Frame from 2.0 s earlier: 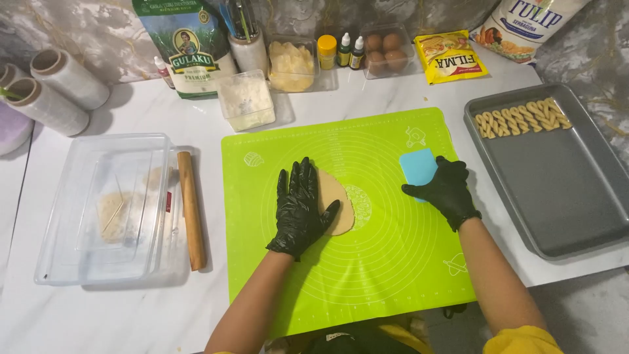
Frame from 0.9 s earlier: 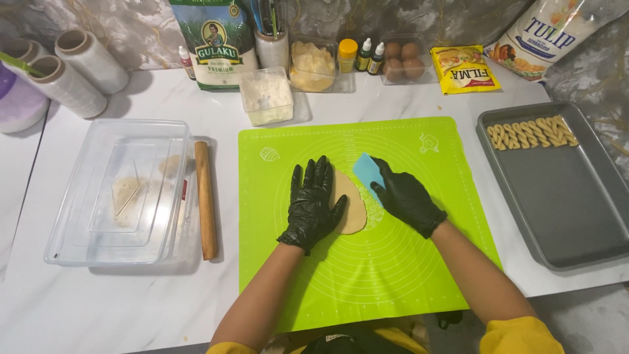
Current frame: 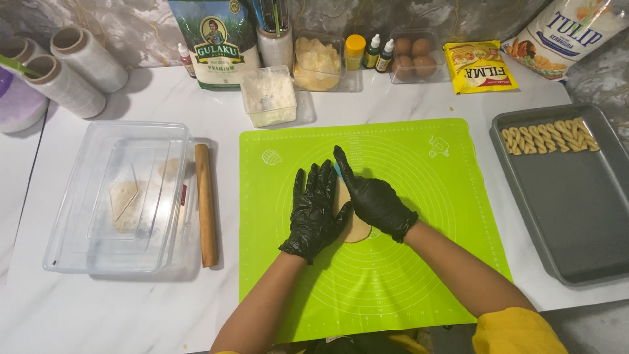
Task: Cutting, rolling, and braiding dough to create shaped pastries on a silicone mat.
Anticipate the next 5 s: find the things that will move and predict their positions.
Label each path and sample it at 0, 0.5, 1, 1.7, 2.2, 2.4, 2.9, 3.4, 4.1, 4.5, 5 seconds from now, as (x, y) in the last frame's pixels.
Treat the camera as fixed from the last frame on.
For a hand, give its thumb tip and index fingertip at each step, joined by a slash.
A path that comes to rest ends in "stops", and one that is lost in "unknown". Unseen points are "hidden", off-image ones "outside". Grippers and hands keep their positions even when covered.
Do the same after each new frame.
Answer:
blue plastic dough scraper: (338, 170) (335, 165) (362, 199) (362, 129) (435, 165) (429, 165) (427, 169) (424, 172) (393, 179) (363, 181) (343, 173)
small dough scrap: hidden hidden hidden (361, 200) (358, 194) (358, 194) (363, 182) hidden hidden hidden (268, 158)
left hand: (352, 202)/(335, 169) (352, 204)/(335, 170) (351, 204)/(333, 169) (331, 188)/(324, 165) (351, 171)/(349, 166) (341, 173)/(336, 173) (357, 165)/(360, 159) (276, 149)/(277, 143) (271, 155)/(273, 150) (268, 160)/(275, 148) (309, 164)/(317, 156)
right hand: (356, 201)/(339, 158) (348, 183)/(333, 143) (375, 220)/(360, 183) (351, 137)/(374, 103) (433, 170)/(467, 136) (428, 170)/(458, 136) (421, 173)/(448, 136) (421, 174)/(447, 138) (395, 184)/(406, 143) (368, 186)/(364, 146) (351, 188)/(345, 151)

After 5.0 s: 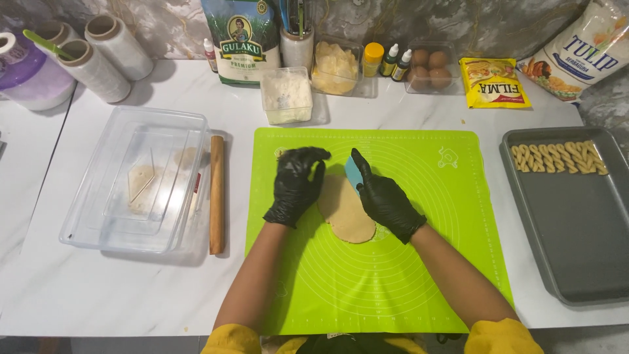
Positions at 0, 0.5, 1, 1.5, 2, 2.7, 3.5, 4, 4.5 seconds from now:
left hand: (321, 163)/(329, 155) (336, 175)/(343, 166) (333, 175)/(342, 166) (332, 176)/(341, 166) (335, 176)/(342, 165) (335, 180)/(339, 166) (334, 178)/(340, 167) (331, 175)/(332, 161) (335, 176)/(344, 164)
right hand: (359, 189)/(357, 152) (355, 186)/(354, 149) (350, 190)/(348, 154) (355, 188)/(348, 145) (353, 187)/(347, 145) (353, 189)/(343, 145) (356, 201)/(344, 160) (358, 203)/(343, 158) (361, 188)/(354, 143)

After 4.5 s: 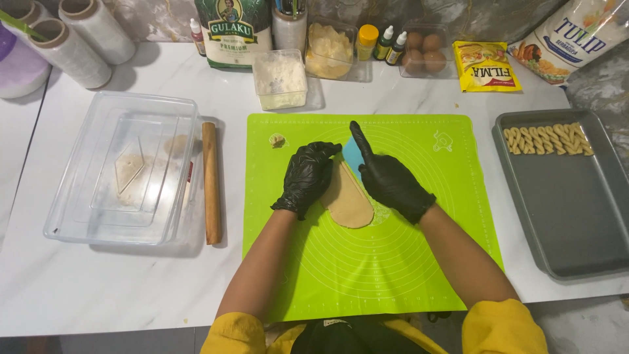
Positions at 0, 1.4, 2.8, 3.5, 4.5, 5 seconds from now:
blue plastic dough scraper: (353, 157) (359, 188) (444, 167) (446, 172) stops
thin dough strip: (358, 184) (358, 184) (394, 195) (474, 182) (376, 133) (376, 129)
left hand: (332, 161)/(341, 148) (325, 161)/(335, 139) (350, 164)/(353, 156) (403, 159)/(410, 150) (330, 139)/(329, 136) (343, 142)/(341, 137)
right hand: (361, 170)/(353, 125) (373, 219)/(360, 177) (452, 166)/(468, 142) (404, 182)/(392, 174) (370, 146)/(367, 141) (365, 148)/(364, 144)

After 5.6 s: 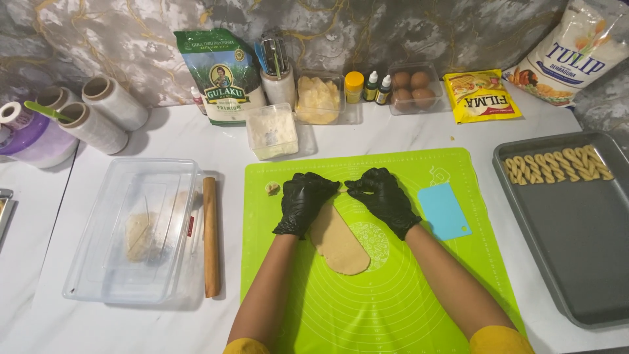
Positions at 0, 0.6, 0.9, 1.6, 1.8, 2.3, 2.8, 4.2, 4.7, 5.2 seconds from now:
left hand: (335, 189)/(336, 183) (338, 187)/(338, 182) (342, 188)/(341, 181) (330, 201)/(328, 177) (328, 209)/(326, 186) (338, 196)/(337, 172) (336, 199)/(336, 179) (345, 204)/(343, 178) (344, 203)/(345, 178) (335, 204)/(330, 182)
right hand: (351, 191)/(349, 187) (349, 193)/(352, 192) (348, 193)/(349, 190) (345, 201)/(340, 175) (348, 208)/(341, 183) (343, 198)/(337, 173) (349, 204)/(340, 179) (344, 206)/(342, 179) (343, 204)/(341, 177) (349, 207)/(347, 180)

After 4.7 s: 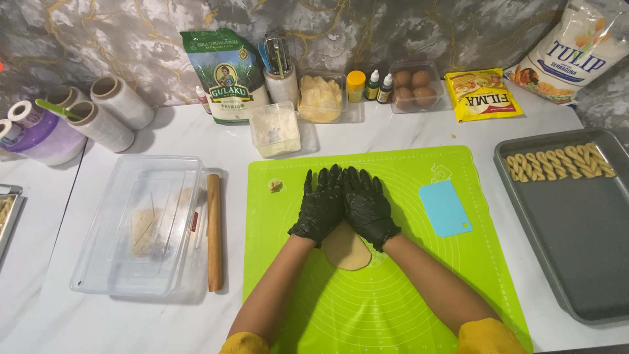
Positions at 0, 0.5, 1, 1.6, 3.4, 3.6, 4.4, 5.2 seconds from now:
left hand: (345, 200)/(347, 175) (336, 201)/(331, 179) (336, 202)/(329, 182) (340, 200)/(343, 180) (340, 202)/(337, 181) (336, 197)/(332, 173) (331, 209)/(329, 182) (333, 207)/(327, 182)
right hand: (345, 202)/(343, 175) (350, 203)/(349, 177) (357, 206)/(351, 182) (349, 207)/(343, 184) (370, 194)/(365, 174) (367, 204)/(357, 174) (365, 204)/(360, 176) (377, 200)/(369, 170)

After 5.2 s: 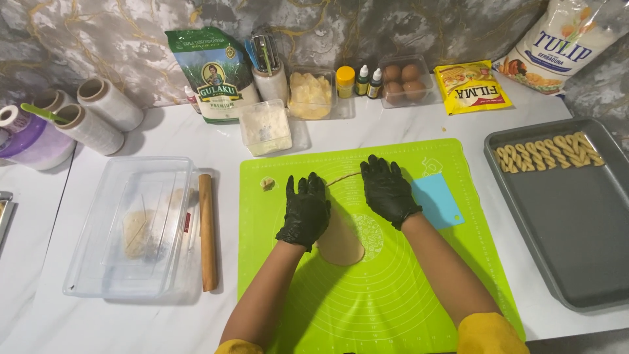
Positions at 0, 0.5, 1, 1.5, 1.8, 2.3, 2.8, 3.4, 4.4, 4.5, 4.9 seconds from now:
left hand: (326, 204)/(320, 179) (324, 185)/(310, 164) (322, 175)/(292, 157) (314, 193)/(315, 166) (312, 208)/(316, 175) (310, 213)/(316, 176) (311, 206)/(315, 170) (313, 211)/(316, 174) (316, 187)/(312, 167) (317, 185)/(308, 161) (320, 182)/(321, 180)
right hand: (371, 196)/(363, 166) (368, 180)/(364, 163) (363, 178)/(368, 176) (364, 183)/(365, 171) (366, 198)/(359, 169) (365, 196)/(360, 168) (364, 190)/(360, 164) (368, 188)/(358, 162) (359, 179)/(361, 177) stops

